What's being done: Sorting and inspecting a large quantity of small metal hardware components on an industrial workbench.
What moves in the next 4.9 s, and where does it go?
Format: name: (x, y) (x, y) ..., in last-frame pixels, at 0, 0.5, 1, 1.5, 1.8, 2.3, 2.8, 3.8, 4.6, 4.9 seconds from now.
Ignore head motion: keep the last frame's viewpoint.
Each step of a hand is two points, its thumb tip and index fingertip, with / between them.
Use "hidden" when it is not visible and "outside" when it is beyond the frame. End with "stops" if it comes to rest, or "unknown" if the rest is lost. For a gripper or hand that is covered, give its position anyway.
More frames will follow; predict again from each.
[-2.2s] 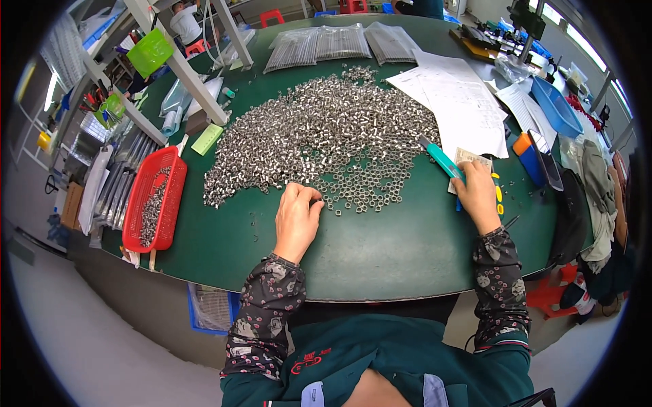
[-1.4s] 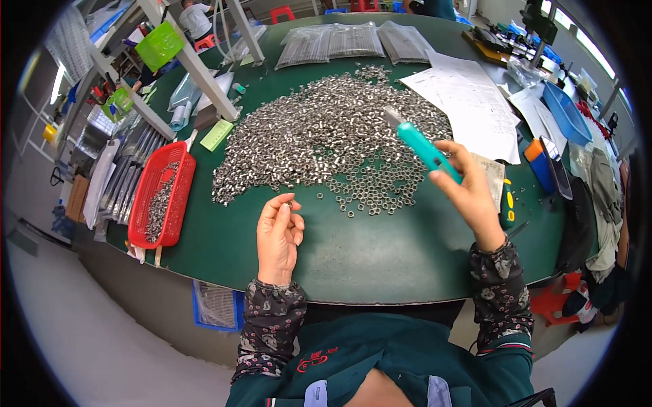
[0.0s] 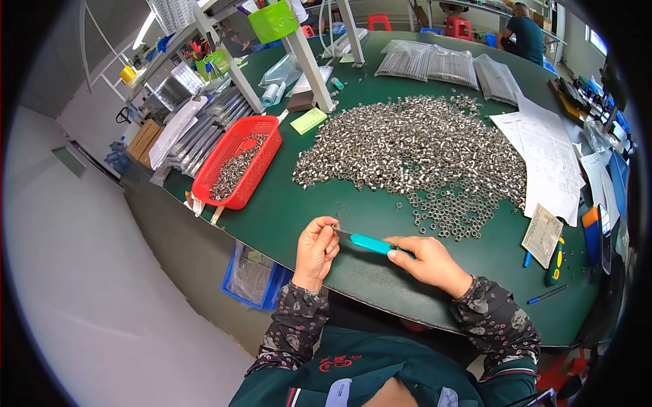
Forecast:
teal utility knife: (374, 244) (377, 243) (380, 239) (381, 240) (381, 240) (390, 238) (394, 229) (384, 239) (401, 229) (404, 234)
small metal ring: (334, 226) (338, 229) (340, 230) (339, 231) (339, 233) (346, 240) (345, 225) (342, 228) (336, 222) (338, 223)
left hand: (327, 226)/(332, 222) (329, 224)/(336, 225) (332, 222)/(339, 226) (333, 221)/(339, 229) (335, 223)/(339, 233) (348, 230)/(343, 242) (339, 219)/(342, 227) (338, 226)/(342, 223) (327, 218)/(335, 221) (329, 219)/(337, 218)
right hand: (389, 257)/(385, 243) (394, 253)/(391, 240) (398, 251)/(401, 233) (399, 250)/(403, 229) (402, 252)/(404, 230) (413, 246)/(414, 224) (418, 239)/(423, 222) (402, 248)/(404, 239) (416, 241)/(419, 223) (418, 250)/(424, 233)

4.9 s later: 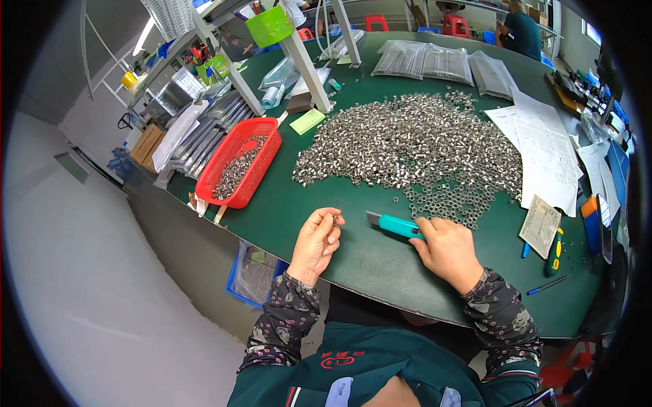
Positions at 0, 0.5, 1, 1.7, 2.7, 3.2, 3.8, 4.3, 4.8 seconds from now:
teal utility knife: (401, 227) (389, 236) (390, 237) (388, 238) (388, 235) (392, 230) (390, 236) stops
small metal ring: (336, 218) (347, 220) (348, 224) (348, 221) (346, 219) (344, 217) (349, 219) stops
left hand: (328, 213)/(335, 212) (339, 214)/(345, 216) (343, 217)/(347, 223) (343, 217)/(347, 220) (339, 212)/(347, 222) (337, 212)/(347, 212) (346, 222)/(350, 216) stops
right hand: (415, 243)/(421, 226) (405, 250)/(408, 241) (405, 250)/(411, 242) (403, 249)/(407, 243) (403, 249)/(410, 234) (407, 244)/(414, 232) (405, 249)/(410, 241) (407, 247)/(415, 233) (409, 247)/(413, 235)

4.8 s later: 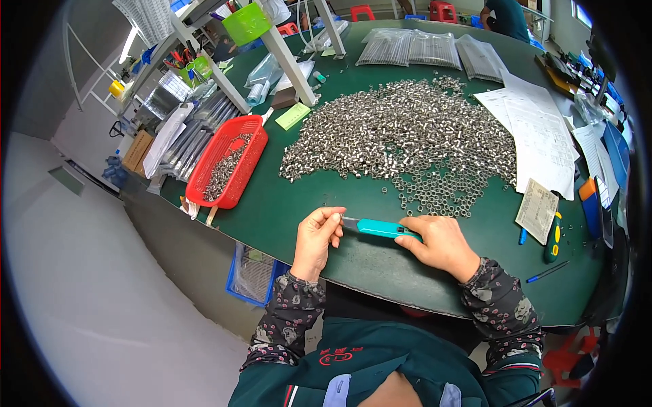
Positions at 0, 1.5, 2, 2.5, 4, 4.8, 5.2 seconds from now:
teal utility knife: (382, 228) (385, 224) (384, 226) (386, 223) (388, 218) (398, 218) (387, 217)
small metal ring: (340, 217) (339, 208) (343, 214) (344, 215) (338, 206) (331, 201) (337, 204)
left hand: (337, 215)/(343, 211) (333, 208)/(336, 201) (336, 207)/(342, 208) (337, 205)/(344, 212) (333, 206)/(333, 202) (325, 200)/(331, 199) (333, 205)/(338, 196)
right hand: (400, 239)/(405, 226) (400, 236)/(403, 227) (401, 237)/(404, 230) (404, 234)/(410, 222) (406, 231)/(407, 220) (413, 231)/(416, 215) (404, 230)/(410, 217)

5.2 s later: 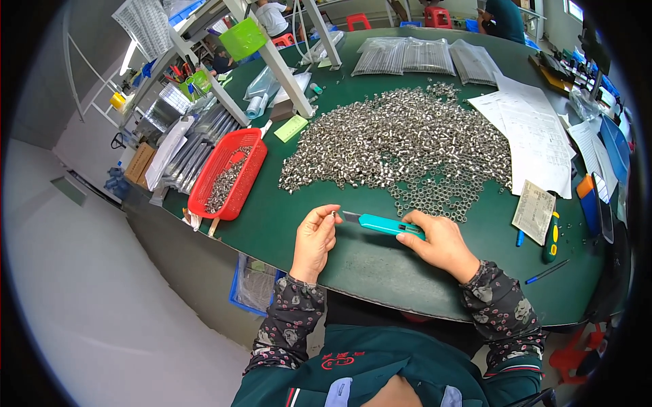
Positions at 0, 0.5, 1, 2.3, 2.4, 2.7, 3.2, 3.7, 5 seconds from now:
teal utility knife: (384, 225) (383, 231) (385, 225) (385, 229) (384, 226) (389, 217) (385, 227) (384, 227) (428, 187)
small metal ring: (335, 214) (340, 219) (340, 217) (343, 224) (341, 221) (340, 217) (342, 220) (343, 226) hidden
left hand: (331, 215)/(336, 206) (338, 219)/(338, 215) (335, 216)/(336, 212) (338, 219)/(344, 221) (335, 216)/(342, 219) (335, 216)/(340, 214) (338, 219)/(340, 212) (340, 224)/(343, 219) (394, 223)/(390, 221)
right hand: (401, 237)/(407, 224) (398, 241)/(403, 234) (401, 239)/(410, 226) (403, 240)/(410, 225) (404, 239)/(411, 220) (406, 232)/(413, 214) (404, 239)/(409, 227) (406, 238)/(411, 221) (439, 204)/(447, 190)

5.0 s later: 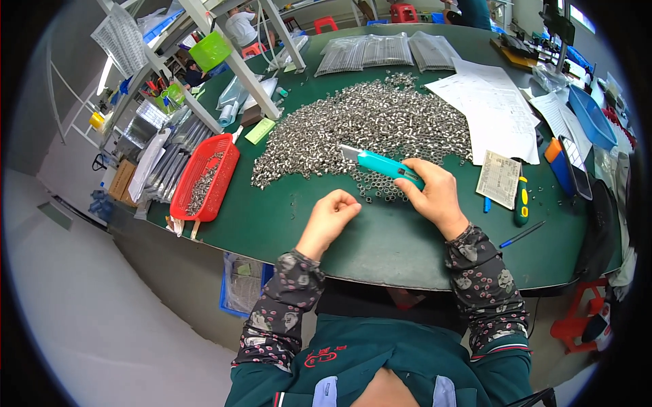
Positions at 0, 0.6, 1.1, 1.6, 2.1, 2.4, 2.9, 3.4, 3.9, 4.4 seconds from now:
teal utility knife: (385, 166) (376, 191) (369, 206) (367, 208) (365, 205) (370, 196) (369, 203) (366, 209) stops
small metal ring: hidden (328, 198) (327, 198) (327, 203) (326, 204) (314, 193) (315, 191) (325, 196) stops
left hand: (359, 205)/(355, 204) (325, 199)/(325, 196) (319, 196)/(325, 192) (319, 198)/(326, 198) (319, 197)/(327, 203) (307, 191)/(318, 195) (309, 190)/(313, 184) (319, 194)/(321, 187) (323, 198)/(325, 193) (322, 196)/(324, 191)
right hand: (398, 180)/(405, 166) (391, 204)/(396, 190) (383, 215)/(387, 205) (383, 217)/(389, 206) (385, 215)/(388, 199) (389, 210)/(392, 192) (385, 216)/(389, 200) (381, 220)/(385, 210) (381, 220)/(386, 216) (381, 219)/(386, 207)

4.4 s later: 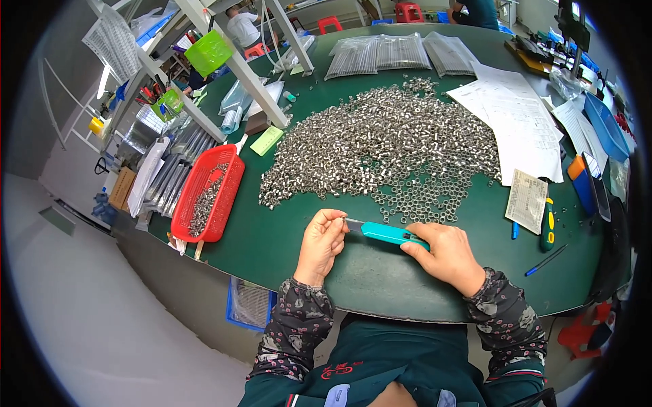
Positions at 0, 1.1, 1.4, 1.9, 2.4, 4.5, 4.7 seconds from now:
teal utility knife: (388, 233) (388, 233) (389, 235) (391, 231) (390, 233) (405, 216) (395, 229)
right hand: (406, 248)/(410, 233) (406, 246)/(410, 235) (407, 248)/(413, 241) (410, 244)/(415, 228) (407, 247)/(411, 230) (418, 228)/(422, 212) (411, 242)/(414, 228)

